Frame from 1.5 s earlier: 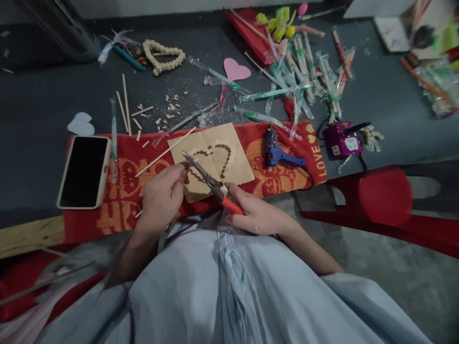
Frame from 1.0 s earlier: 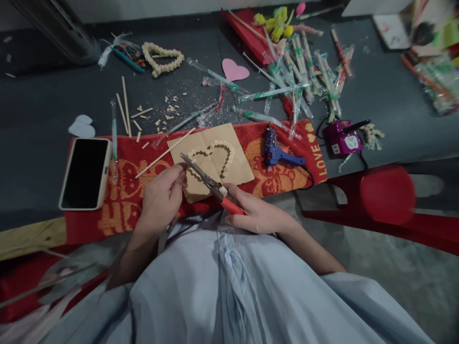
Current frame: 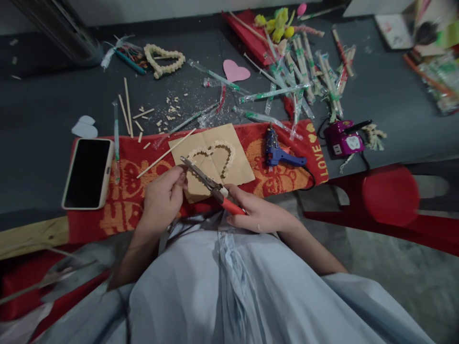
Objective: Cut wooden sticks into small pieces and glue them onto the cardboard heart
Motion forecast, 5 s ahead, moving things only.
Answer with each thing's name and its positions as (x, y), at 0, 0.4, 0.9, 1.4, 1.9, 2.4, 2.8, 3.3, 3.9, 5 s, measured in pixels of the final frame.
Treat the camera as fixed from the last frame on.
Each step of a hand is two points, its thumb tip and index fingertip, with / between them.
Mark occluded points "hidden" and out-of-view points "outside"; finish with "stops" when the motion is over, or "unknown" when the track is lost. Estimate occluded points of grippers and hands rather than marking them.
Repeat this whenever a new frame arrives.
thin wooden stick: (185, 168) (186, 169) (186, 170) (185, 170) (184, 169) (184, 171) (184, 171) (186, 170) (186, 174) (186, 178)
left hand: (182, 177)/(187, 185) (183, 178)/(188, 183) (182, 179)/(187, 185) (184, 177)/(188, 181) (183, 176)/(187, 182) (184, 178)/(186, 188) (185, 178)/(186, 187) (183, 178)/(187, 179) (185, 180)/(189, 189) (191, 179)/(198, 184)
right hand: (229, 220)/(221, 201) (228, 220)/(221, 201) (229, 220)/(223, 202) (227, 217)/(227, 204) (227, 213)/(220, 193) (231, 215)/(222, 198) (228, 212)/(227, 202) (230, 211)/(227, 201) (233, 212)/(228, 199) (237, 212)/(228, 195)

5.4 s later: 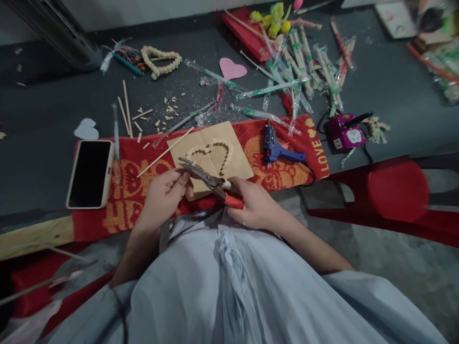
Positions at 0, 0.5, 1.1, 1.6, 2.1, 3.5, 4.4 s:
left hand: (190, 174)/(195, 185) (182, 177)/(188, 178) (185, 178)/(186, 190) (187, 177)/(188, 188) (188, 175)/(191, 186) (185, 177)/(189, 188) (188, 173)/(187, 186)
right hand: (231, 207)/(229, 197) (230, 206)/(225, 194) (231, 206)/(226, 193) (231, 205)/(228, 194) (234, 206)/(224, 185) (233, 203)/(225, 181) (232, 201)/(229, 191)

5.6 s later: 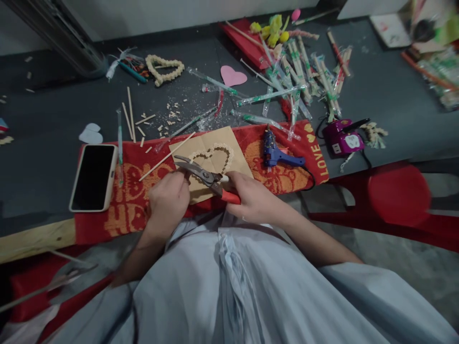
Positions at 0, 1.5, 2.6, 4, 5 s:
red-handled cutting pliers: (213, 183) (203, 170) (204, 173) (193, 144) (195, 157)
thin wooden stick: hidden hidden (157, 207) (150, 184) (154, 172)
left hand: (181, 180)/(185, 188) (174, 162)/(177, 170) (179, 168)/(178, 176) (160, 140)/(162, 155) (154, 144)/(160, 158)
right hand: (229, 203)/(223, 186) (223, 186)/(216, 169) (224, 187)/(219, 172) (207, 160)/(208, 153) (208, 176)/(210, 166)

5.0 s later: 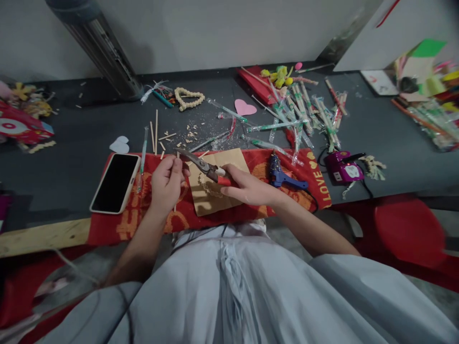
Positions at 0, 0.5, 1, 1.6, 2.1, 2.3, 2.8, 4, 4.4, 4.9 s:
red-handled cutting pliers: (211, 172) (211, 175) (212, 179) (208, 188) (209, 187) (209, 187) (209, 185) (212, 186) (215, 186) (218, 186)
thin wooden stick: (176, 182) (188, 164) (183, 159) (180, 168) hidden hidden hidden (183, 175) (185, 176) (188, 174)
left hand: (181, 159)/(182, 170) (191, 163)/(197, 169) (185, 160)/(190, 167) (184, 172)/(186, 178) (185, 173)/(184, 181) (184, 172)/(183, 181) (184, 174)/(180, 182) (197, 174)/(192, 175) (195, 176)/(195, 178) (188, 180)/(186, 192)

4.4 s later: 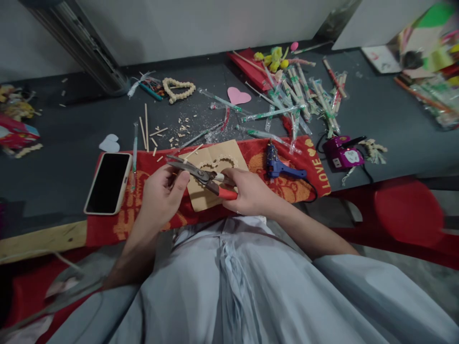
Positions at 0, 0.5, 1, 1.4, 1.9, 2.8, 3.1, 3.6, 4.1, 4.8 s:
red-handled cutting pliers: (209, 181) (212, 180) (212, 182) (211, 181) (215, 183) (215, 180) (215, 182) (213, 181) (226, 168) (275, 173)
thin wooden stick: (176, 173) (180, 171) (180, 171) (182, 171) (180, 175) (182, 174) (183, 174) (184, 171) (182, 161) (253, 117)
left hand: (186, 172)/(187, 173) (181, 177)/(179, 189) (180, 179)/(179, 189) (183, 176)/(179, 189) (189, 175)/(189, 184) (183, 177)/(182, 188) (186, 175)/(188, 187) (189, 175)/(188, 188) (181, 167)/(186, 172) (257, 123)/(249, 129)
right hand: (223, 199)/(225, 188) (228, 200)/(224, 189) (227, 201)/(222, 188) (226, 199)/(226, 190) (230, 202)/(222, 185) (229, 199)/(224, 187) (230, 200)/(224, 185) (229, 194)/(230, 189) (238, 186)/(240, 184) (276, 192)/(280, 191)

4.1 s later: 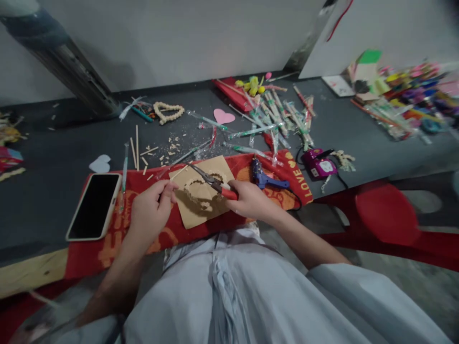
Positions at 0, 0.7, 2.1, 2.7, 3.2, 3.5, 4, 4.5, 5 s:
red-handled cutting pliers: (216, 184) (261, 186) (255, 192) (229, 179) (205, 181) (201, 185) (201, 197) (197, 204) (196, 205)
thin wooden stick: (173, 180) (238, 137) (206, 125) (180, 158) (193, 201) (188, 200) (165, 175) (165, 179) (164, 181)
left hand: (172, 186)/(177, 190) (241, 142)/(235, 147) (210, 133)/(203, 136) (186, 160)/(181, 161) (207, 200)/(208, 195) (202, 199)/(204, 200) (167, 180)/(176, 183) (172, 186)/(184, 184) (173, 188)/(184, 186)
right hand: (227, 201)/(230, 199) (263, 205)/(267, 203) (260, 211)/(262, 207) (230, 196)/(233, 197) (214, 189)/(209, 193) (211, 192)/(207, 196) (208, 204)/(211, 208) (206, 213)/(212, 214) (206, 210)/(212, 215)

